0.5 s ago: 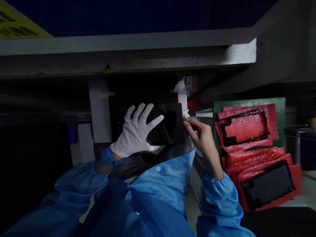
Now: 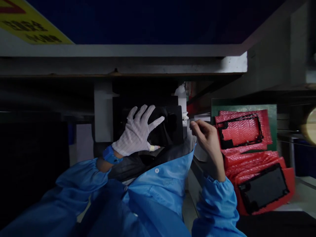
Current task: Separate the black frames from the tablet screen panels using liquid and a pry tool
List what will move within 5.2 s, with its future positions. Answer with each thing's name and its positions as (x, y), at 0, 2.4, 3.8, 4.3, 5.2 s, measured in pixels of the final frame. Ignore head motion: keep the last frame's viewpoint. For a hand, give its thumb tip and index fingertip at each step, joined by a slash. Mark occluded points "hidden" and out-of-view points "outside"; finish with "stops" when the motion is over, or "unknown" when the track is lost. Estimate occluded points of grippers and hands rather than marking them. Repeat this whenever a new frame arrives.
black tablet screen panel with frame: (152, 125) (144, 196) (170, 170) (165, 195) (168, 230)
right hand: (190, 121)/(194, 133) (147, 203)/(149, 200) (168, 179)/(176, 173) (164, 205)/(167, 207) outside

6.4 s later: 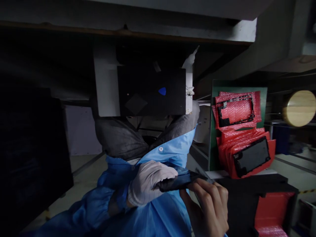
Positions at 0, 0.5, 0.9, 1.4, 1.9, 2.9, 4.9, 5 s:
black tablet screen panel with frame: (182, 179) (178, 176) (175, 177) (175, 175) (178, 181) (180, 160) stops
small translucent squeeze bottle with nozzle: (189, 61) (189, 61) (189, 61) (189, 61) (189, 61) (189, 61) (187, 66) (181, 90)
left hand: (171, 174)/(175, 176) (173, 175)/(174, 172) (171, 177)/(176, 172) (171, 173)/(175, 170) (175, 179)/(180, 175) (178, 160)/(180, 158) (187, 73)/(193, 67) (184, 94)/(189, 89)
right hand: (186, 182)/(188, 184) (183, 177)/(184, 179) (167, 183)/(175, 180) (174, 178)/(174, 175) (177, 183)/(174, 181) (178, 159)/(175, 156) (192, 157)/(184, 153) (192, 159)/(185, 155)

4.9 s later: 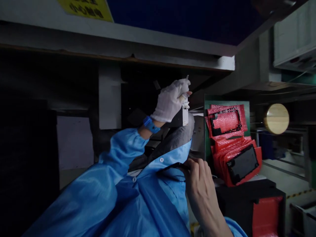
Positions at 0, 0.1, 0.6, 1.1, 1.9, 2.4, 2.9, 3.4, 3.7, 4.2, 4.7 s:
black tablet screen panel with frame: (179, 169) (179, 170) (180, 167) (181, 171) (181, 174) (182, 175) (185, 180) (188, 182) (187, 180) (192, 182) (192, 182)
small translucent squeeze bottle with nozzle: (183, 88) (179, 108) (160, 150) (167, 153) (167, 160) (166, 159) (167, 161) (164, 159) (161, 161) (169, 177) (169, 178)
left hand: (183, 92)/(188, 88) (181, 111)/(185, 106) (152, 147)/(164, 142) (149, 153)/(171, 145) (156, 150)/(165, 154) (158, 150)/(165, 154) (159, 153)/(165, 156) (156, 154)/(162, 153) (160, 164)/(162, 166) (175, 175)/(173, 181) (176, 176)/(175, 179)
right hand: (191, 168)/(183, 164) (190, 169)/(184, 166) (186, 170)/(184, 161) (185, 179)/(182, 168) (187, 179)/(185, 172) (186, 181)/(184, 173) (193, 200)/(186, 188) (193, 201)/(187, 189) (192, 199)/(188, 187) (194, 191)/(190, 184) (192, 191)/(190, 184)

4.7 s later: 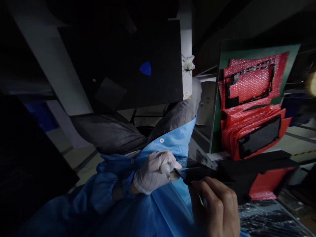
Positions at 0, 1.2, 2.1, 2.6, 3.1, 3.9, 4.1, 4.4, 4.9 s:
small translucent squeeze bottle with nozzle: (165, 169) (162, 156) (170, 166) (170, 166) (171, 167) (170, 167) (169, 167) (168, 166) (157, 147)
left hand: (175, 162)/(173, 169) (152, 142)/(164, 141) (164, 154)/(171, 150) (162, 150)/(170, 150) (160, 151)/(170, 151) (159, 151)/(169, 151) (161, 150)/(167, 149) (160, 152)/(167, 150) (154, 143)/(153, 148)
right hand: (194, 187)/(192, 181) (194, 178)/(191, 171) (194, 191)/(189, 180) (195, 189)/(189, 180) (194, 186)/(189, 178) (196, 187)/(190, 179) (196, 186)/(189, 177) (194, 184)/(190, 178) (193, 197)/(190, 189)

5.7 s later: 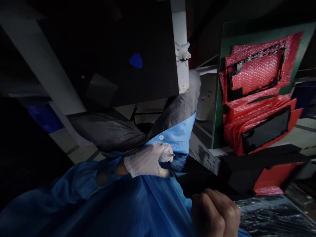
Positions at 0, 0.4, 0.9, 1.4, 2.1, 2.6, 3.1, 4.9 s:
small translucent squeeze bottle with nozzle: (166, 155) (168, 158) (168, 158) (168, 157) (170, 159) (157, 150) (168, 167) hidden
left hand: (164, 168)/(168, 161) (167, 163)/(167, 162) (170, 163)/(166, 161) (170, 162)/(167, 160) (173, 164)/(172, 163) (175, 170)/(155, 153) (157, 146)/(164, 152) unknown
right hand: (196, 202)/(192, 193) (198, 200)/(193, 191) (198, 196)/(193, 190) (198, 191)/(194, 187) (197, 190)/(195, 191) (196, 188)/(192, 187) (194, 192)/(188, 187) (195, 191)/(190, 184)

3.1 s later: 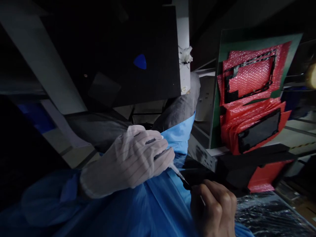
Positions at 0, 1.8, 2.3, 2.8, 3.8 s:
small translucent squeeze bottle with nozzle: (171, 165) hidden (173, 167) (174, 169) (151, 134)

